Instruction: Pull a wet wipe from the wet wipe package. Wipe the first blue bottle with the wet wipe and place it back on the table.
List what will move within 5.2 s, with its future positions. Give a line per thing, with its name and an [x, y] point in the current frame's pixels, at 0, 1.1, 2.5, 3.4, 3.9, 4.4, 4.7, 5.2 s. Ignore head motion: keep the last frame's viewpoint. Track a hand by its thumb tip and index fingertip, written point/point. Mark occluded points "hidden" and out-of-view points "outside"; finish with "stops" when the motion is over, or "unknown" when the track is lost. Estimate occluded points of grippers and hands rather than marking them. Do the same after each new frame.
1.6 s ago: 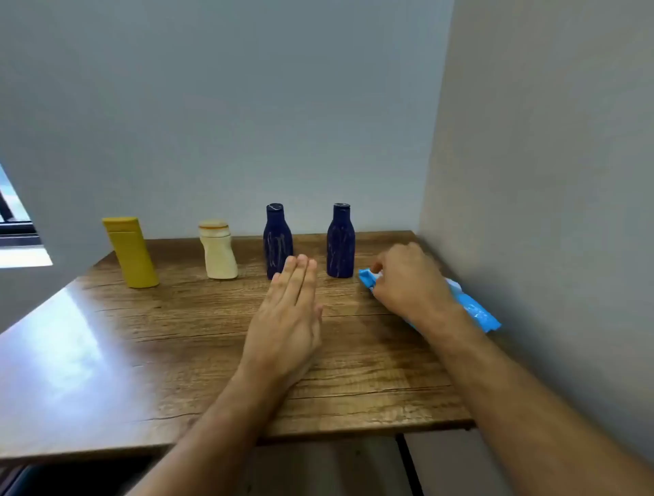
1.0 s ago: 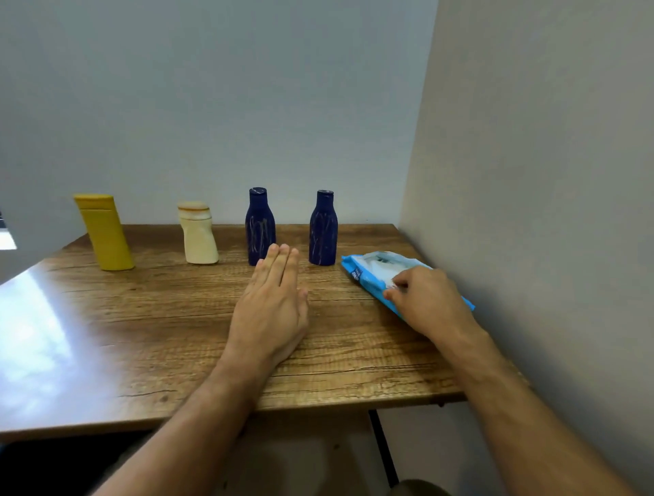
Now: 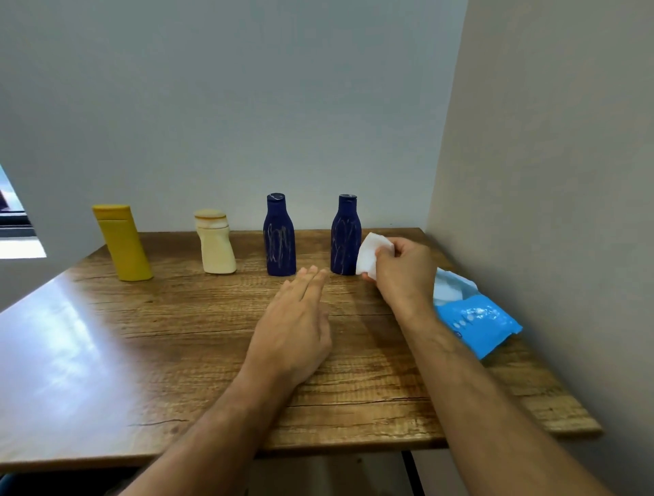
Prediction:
white wet wipe: [372, 255] [359, 225] [256, 276] [255, 271] [256, 290] [257, 300] [259, 268] [262, 259]
dark blue bottle: [345, 237] [309, 257] [247, 277] [250, 271] [247, 269] [244, 267] [256, 272] [260, 281]
left hand: [328, 298]/[326, 253] [311, 209]/[308, 222] [234, 221]/[250, 238] [243, 230]/[258, 237] [235, 234]/[253, 238] [233, 232]/[251, 238] [243, 234]/[263, 241] [253, 242]/[271, 246]
right hand: [384, 242]/[388, 233] [371, 223]/[370, 217] [259, 277]/[247, 265] [249, 272]/[245, 265] [253, 289]/[246, 286] [254, 298]/[246, 301] [253, 269]/[247, 265] [257, 258]/[253, 253]

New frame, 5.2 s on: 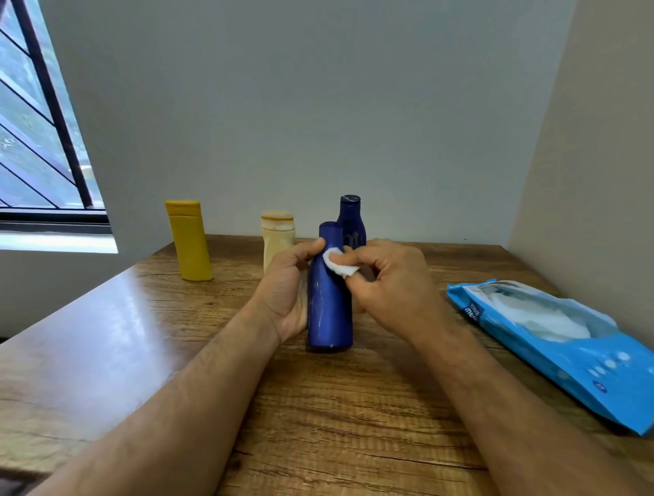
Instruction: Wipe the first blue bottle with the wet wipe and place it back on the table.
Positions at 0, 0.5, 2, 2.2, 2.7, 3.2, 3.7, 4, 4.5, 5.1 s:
white wet wipe: [339, 264] [337, 266] [330, 288] [333, 265] [334, 259] [333, 256] [326, 270] [321, 319] [324, 316] [334, 264]
dark blue bottle: [330, 290] [329, 289] [317, 277] [323, 284] [326, 289] [330, 290] [327, 288] [314, 278] [316, 276] [330, 290]
left hand: [328, 245]/[348, 250] [327, 243]/[346, 246] [311, 235]/[326, 242] [321, 243]/[342, 244] [327, 248]/[342, 247] [329, 249]/[345, 250] [318, 246]/[342, 247] [304, 241]/[329, 246] [308, 241]/[327, 247] [326, 249]/[351, 250]
right hand: [335, 263]/[329, 257] [333, 268]/[326, 258] [329, 285]/[316, 280] [331, 265]/[320, 253] [332, 263]/[323, 245] [335, 264]/[323, 242] [333, 274]/[311, 258] [332, 313]/[301, 315] [330, 308]/[305, 311] [338, 267]/[317, 248]

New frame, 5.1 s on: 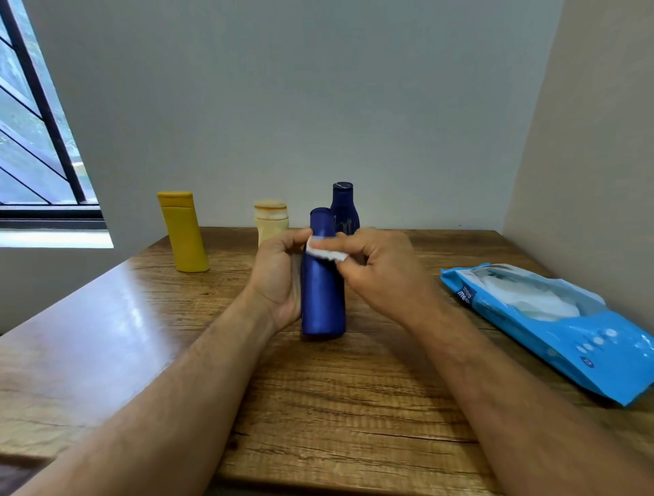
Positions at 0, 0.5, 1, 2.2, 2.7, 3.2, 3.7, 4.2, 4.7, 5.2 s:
white wet wipe: [326, 251] [326, 257] [325, 273] [325, 246] [327, 245] [334, 236] [337, 235] [340, 233] [335, 244] [327, 261]
dark blue bottle: [323, 276] [320, 272] [314, 266] [311, 270] [308, 272] [322, 265] [324, 265] [327, 264] [318, 262] [313, 257]
left hand: [318, 236]/[342, 236] [311, 231]/[330, 232] [307, 213]/[328, 229] [314, 217]/[329, 231] [312, 222]/[327, 227] [318, 219]/[340, 229] [318, 218]/[349, 231] [319, 218]/[351, 231] [307, 217]/[338, 229] [297, 212]/[334, 228]
right hand: [330, 253]/[308, 235] [333, 258]/[309, 245] [330, 269]/[308, 265] [328, 247]/[310, 232] [327, 246]/[312, 226] [333, 238]/[323, 221] [335, 235]/[324, 217] [340, 233]/[327, 215] [337, 248]/[320, 229] [334, 263]/[311, 247]

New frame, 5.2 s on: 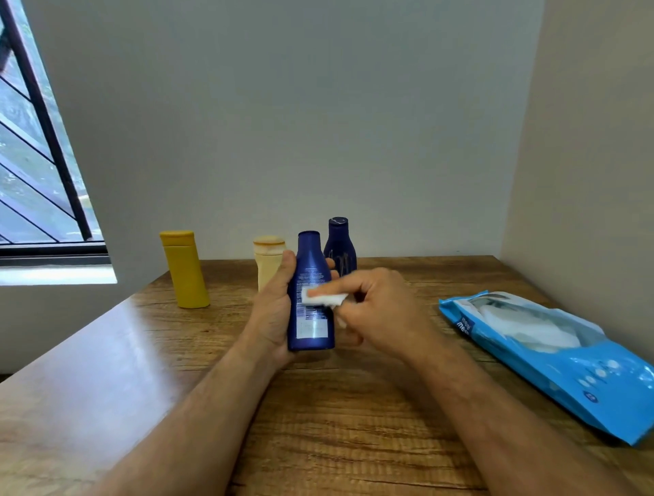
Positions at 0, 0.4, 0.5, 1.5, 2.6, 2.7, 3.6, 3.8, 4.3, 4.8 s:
white wet wipe: [324, 299] [328, 308] [330, 294] [320, 319] [318, 306] [328, 282] [322, 304] [347, 260] [350, 255] [359, 254]
dark blue bottle: [311, 294] [309, 294] [313, 294] [299, 289] [293, 291] [307, 292] [308, 287] [323, 294] [323, 303] [321, 306]
left hand: [294, 251]/[331, 264] [302, 254]/[324, 266] [306, 256]/[325, 264] [282, 255]/[312, 266] [286, 250]/[317, 248] [296, 252]/[326, 249] [297, 251]/[326, 263] [317, 258]/[339, 269] [341, 276]/[348, 266] [341, 296]/[347, 259]
right hand: [331, 300]/[308, 285] [333, 316]/[308, 304] [336, 296]/[312, 283] [318, 322]/[302, 310] [316, 307]/[301, 297] [327, 283]/[313, 270] [321, 309]/[307, 298] [346, 263]/[335, 247] [347, 257]/[337, 243] [362, 262]/[347, 241]

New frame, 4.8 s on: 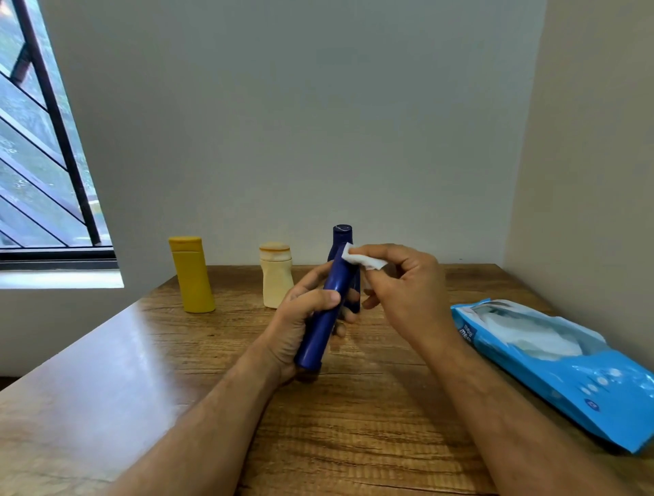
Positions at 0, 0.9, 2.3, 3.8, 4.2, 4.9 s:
white wet wipe: [363, 260] [350, 272] [358, 269] [358, 264] [367, 260] [357, 269]
dark blue bottle: [326, 310] [325, 304] [324, 293] [327, 304] [332, 310] [315, 313]
left hand: [345, 300]/[352, 264] [332, 304]/[340, 259] [333, 313]/[338, 258] [346, 285]/[347, 249] [343, 290]/[350, 268] [336, 282]/[334, 263]
right hand: [366, 267]/[352, 246] [353, 274]/[340, 255] [360, 267]/[342, 250] [354, 260]/[346, 247] [362, 260]/[354, 247] [353, 267]/[344, 254]

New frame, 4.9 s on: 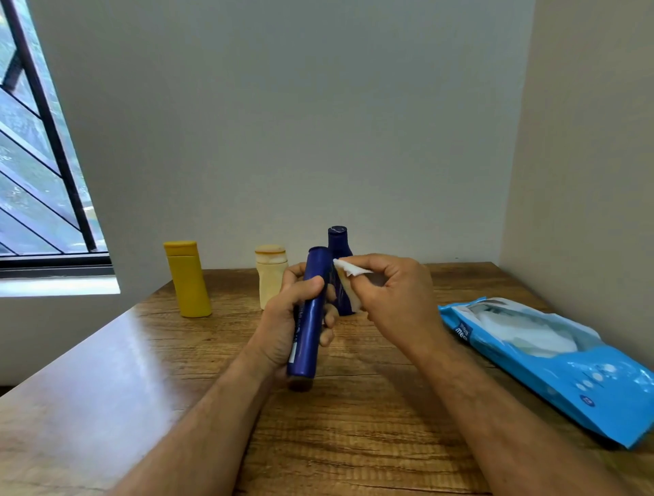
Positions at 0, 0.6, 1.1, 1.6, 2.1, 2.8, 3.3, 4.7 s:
white wet wipe: [350, 271] [360, 260] [338, 287] [354, 277] [362, 280] [342, 280] [351, 279] [349, 268]
dark blue bottle: [310, 316] [316, 310] [314, 296] [317, 291] [322, 285] [312, 287] [314, 288] [315, 298]
left hand: [330, 284]/[329, 265] [308, 270]/[339, 275] [302, 263]/[303, 256] [344, 303]/[336, 262] [346, 301]/[330, 261] [329, 303]/[326, 269] [327, 304]/[326, 271] [342, 308]/[326, 265]
right hand: [347, 268]/[338, 255] [360, 262]/[347, 247] [335, 288]/[319, 275] [353, 274]/[337, 260] [356, 265]/[339, 258] [342, 282]/[327, 262] [346, 282]/[334, 264] [350, 270]/[336, 247]

